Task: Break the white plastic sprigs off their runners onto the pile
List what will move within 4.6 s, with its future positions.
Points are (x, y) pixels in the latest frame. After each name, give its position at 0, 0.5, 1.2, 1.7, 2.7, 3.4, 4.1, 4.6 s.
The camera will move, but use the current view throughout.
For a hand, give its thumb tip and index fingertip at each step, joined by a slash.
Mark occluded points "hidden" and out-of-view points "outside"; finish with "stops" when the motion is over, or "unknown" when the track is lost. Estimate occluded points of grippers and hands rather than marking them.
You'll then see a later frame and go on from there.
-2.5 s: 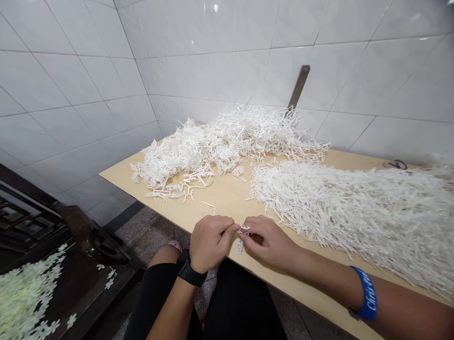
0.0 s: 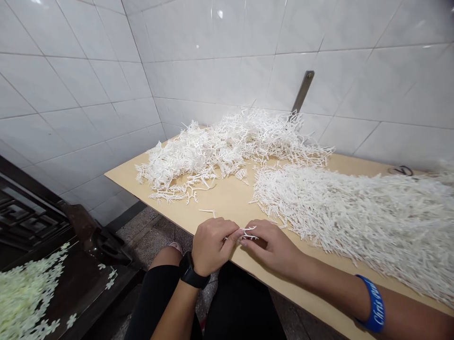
small white plastic runner with sprigs: (246, 233) (248, 235) (246, 232) (245, 234) (242, 227) (240, 223) stops
left hand: (241, 230)/(236, 243) (242, 232)/(236, 244) (240, 229)/(235, 241) (238, 228)/(233, 239) (236, 224)/(232, 235) stops
right hand: (241, 238)/(244, 248) (242, 239)/(250, 252) (242, 239)/(246, 248) (247, 240)/(255, 249) (246, 240)/(253, 250) (247, 241)/(250, 250) (246, 240)/(242, 243) (246, 241)/(242, 245)

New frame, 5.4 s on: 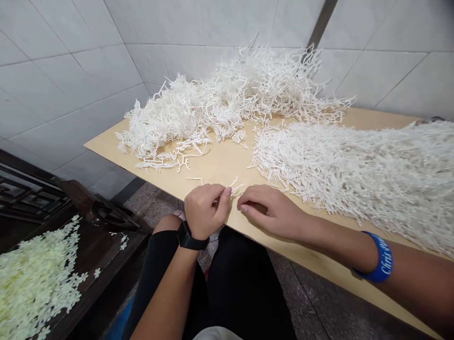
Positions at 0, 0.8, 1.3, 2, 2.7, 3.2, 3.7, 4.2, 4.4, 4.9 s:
left hand: (228, 190)/(225, 203) (230, 190)/(225, 204) (230, 192)/(226, 204) (229, 191)/(225, 204) (229, 191)/(225, 204) (228, 190)/(224, 205) (228, 190)/(223, 206) (227, 189)/(221, 207) (229, 190)/(226, 204) (234, 196)/(234, 202)
right hand: (243, 207)/(239, 212) (243, 207)/(241, 214) (243, 207)/(241, 213) (243, 207)/(241, 213) (243, 208)/(241, 213) (243, 208)/(241, 213) (244, 207)/(242, 214) (243, 208)/(240, 213) (242, 207)/(239, 212) (242, 206)/(236, 202)

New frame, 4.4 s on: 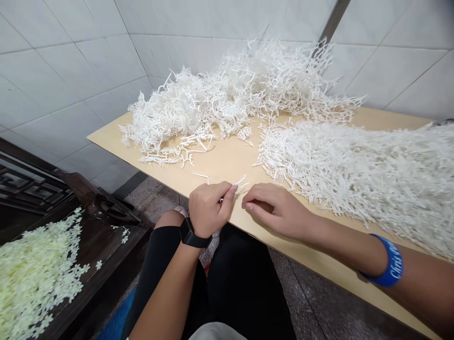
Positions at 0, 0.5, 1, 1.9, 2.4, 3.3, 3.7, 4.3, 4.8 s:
small white plastic runner with sprigs: (240, 184) (239, 194) (240, 193) (245, 179) hidden hidden hidden hidden hidden
left hand: (234, 187)/(230, 201) (239, 194)/(238, 200) (240, 194)/(240, 195) (229, 187)/(232, 190) unknown
right hand: (248, 205)/(244, 210) (246, 204)/(241, 200) (258, 188)/(256, 196) (273, 172)/(268, 173) (249, 208)/(237, 207) (249, 203)/(238, 204) (249, 202)/(238, 202) (249, 203)/(238, 206) (249, 202)/(238, 202)

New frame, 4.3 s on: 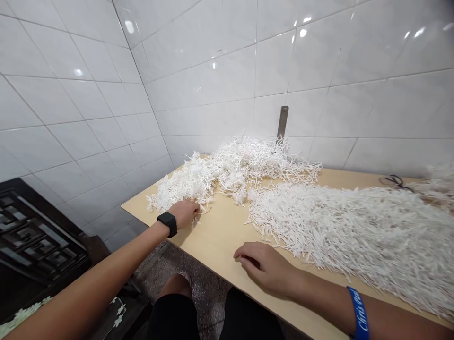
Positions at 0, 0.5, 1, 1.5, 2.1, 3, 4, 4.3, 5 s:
branched white plastic runner with sprigs: hidden (176, 166) (234, 241) (231, 241) (231, 237) (228, 246) (234, 239) (234, 241) (221, 230)
left hand: (198, 215)/(197, 217) (188, 163)/(182, 168) (227, 232)/(226, 234) (215, 223)/(223, 226) (212, 221)/(218, 216) (219, 227)/(239, 228) (237, 238)/(247, 238) unknown
right hand: (241, 259)/(233, 262) (242, 258)/(234, 258) (251, 241)/(242, 244) (243, 238)/(245, 247) (245, 240)/(246, 249) (243, 255)/(235, 251) (248, 249)/(244, 256) (246, 247)/(244, 253) (260, 236)/(248, 231)

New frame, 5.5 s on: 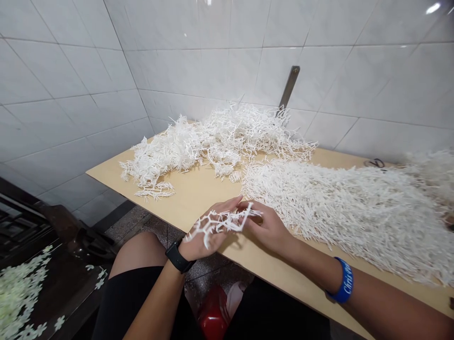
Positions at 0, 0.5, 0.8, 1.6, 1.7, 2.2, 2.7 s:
left hand: (237, 226)/(242, 199) (236, 225)/(244, 213) (236, 225)/(246, 210) (237, 219)/(244, 212) (237, 219)/(245, 213) (235, 220)/(239, 216) (232, 216)/(239, 213)
right hand: (238, 219)/(234, 209) (241, 224)/(233, 224) (244, 222)/(232, 220) (240, 224)/(231, 222) (240, 224)/(230, 221) (239, 223)/(226, 216) (239, 224)/(233, 229)

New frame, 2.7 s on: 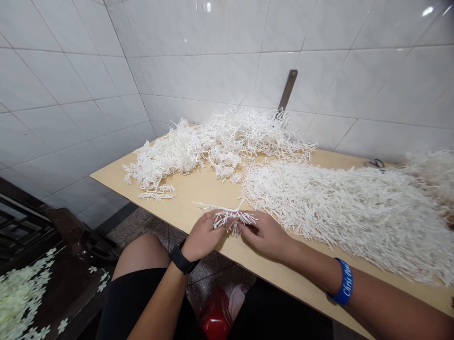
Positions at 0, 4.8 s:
branched white plastic runner with sprigs: (231, 216) (226, 226)
left hand: (233, 217)/(240, 214) (236, 228)/(243, 217)

